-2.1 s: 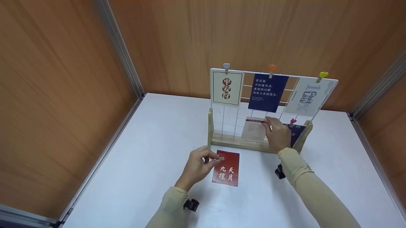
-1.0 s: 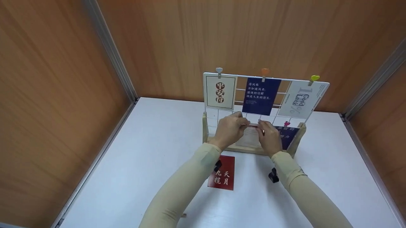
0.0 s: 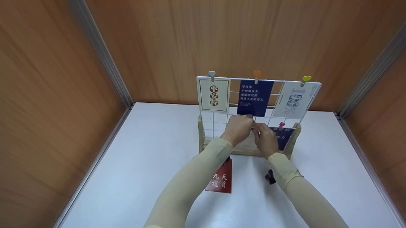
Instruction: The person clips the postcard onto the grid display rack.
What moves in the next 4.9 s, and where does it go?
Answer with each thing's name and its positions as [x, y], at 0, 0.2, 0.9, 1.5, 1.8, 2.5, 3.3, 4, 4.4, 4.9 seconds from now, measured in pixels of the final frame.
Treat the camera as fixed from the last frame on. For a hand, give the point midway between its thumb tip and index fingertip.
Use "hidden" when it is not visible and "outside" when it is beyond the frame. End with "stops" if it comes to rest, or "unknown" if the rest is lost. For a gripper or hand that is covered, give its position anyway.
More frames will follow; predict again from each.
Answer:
beige postcard: [248, 141] [248, 141] [248, 142] [244, 145] [238, 140] stops
left hand: [249, 123] [249, 123] [246, 123] [243, 131] [234, 136] [208, 149] [191, 177] [186, 209] [179, 220] [176, 223]
right hand: [250, 127] [250, 127] [251, 127] [251, 127] [254, 128] [237, 135] [221, 158] [221, 172] stops

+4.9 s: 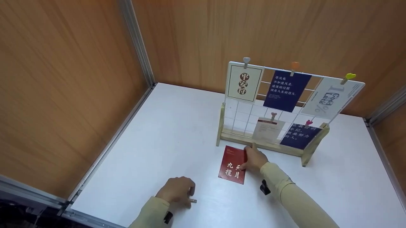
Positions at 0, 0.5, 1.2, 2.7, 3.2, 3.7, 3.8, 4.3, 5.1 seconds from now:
red postcard with white characters: [233, 165] [233, 164] [233, 164] [233, 150] [234, 128] [236, 122] stops
small wooden clip: [192, 201] [194, 198] [199, 173] [200, 165] [201, 165] [205, 155] [206, 154] [204, 153] [207, 146]
left hand: [188, 202] [191, 200] [196, 177] [199, 168] [201, 168] [204, 159] [204, 157] [202, 153] [204, 147]
right hand: [238, 159] [238, 157] [237, 155] [238, 141] [243, 124] [245, 118] [246, 117] stops

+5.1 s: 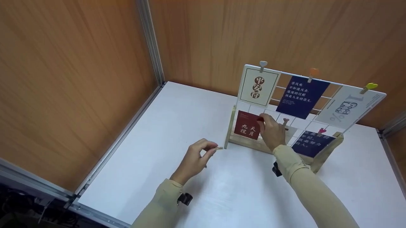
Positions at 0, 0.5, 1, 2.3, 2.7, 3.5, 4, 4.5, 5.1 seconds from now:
small wooden clip: [218, 148] [223, 139] [232, 127] [242, 114] [247, 114] hidden hidden [253, 108] [250, 110]
left hand: [214, 149] [221, 139] [230, 126] [241, 115] [245, 115] [250, 114] [253, 113] [251, 114] [249, 117]

